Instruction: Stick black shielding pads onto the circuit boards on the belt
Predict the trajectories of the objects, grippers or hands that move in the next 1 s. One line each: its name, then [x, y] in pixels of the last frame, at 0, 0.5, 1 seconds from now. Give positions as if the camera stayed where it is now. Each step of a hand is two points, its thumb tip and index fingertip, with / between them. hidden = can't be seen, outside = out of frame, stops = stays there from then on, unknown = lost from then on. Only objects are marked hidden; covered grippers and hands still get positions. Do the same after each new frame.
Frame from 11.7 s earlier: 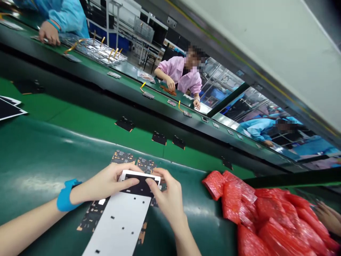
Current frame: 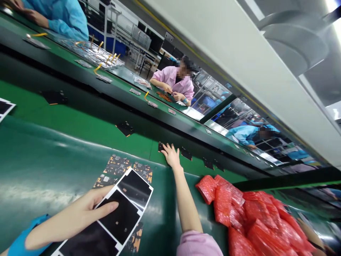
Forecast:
white sheet of black pads: [108, 226] [96, 242] [95, 244]
black shielding pad: [134, 189] [120, 216] [121, 218]
left hand: [118, 204]/[131, 190] [121, 204]/[122, 207] [118, 210]/[124, 206]
right hand: [163, 150]/[163, 144] [121, 201]/[113, 196] [124, 199]/[118, 207]

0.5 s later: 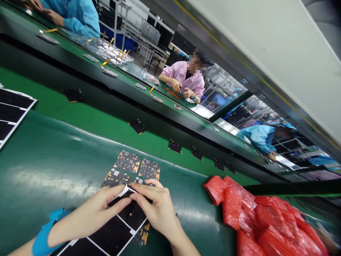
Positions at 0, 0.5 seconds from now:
right hand: [131, 195]/[124, 190] [134, 193]/[128, 201]

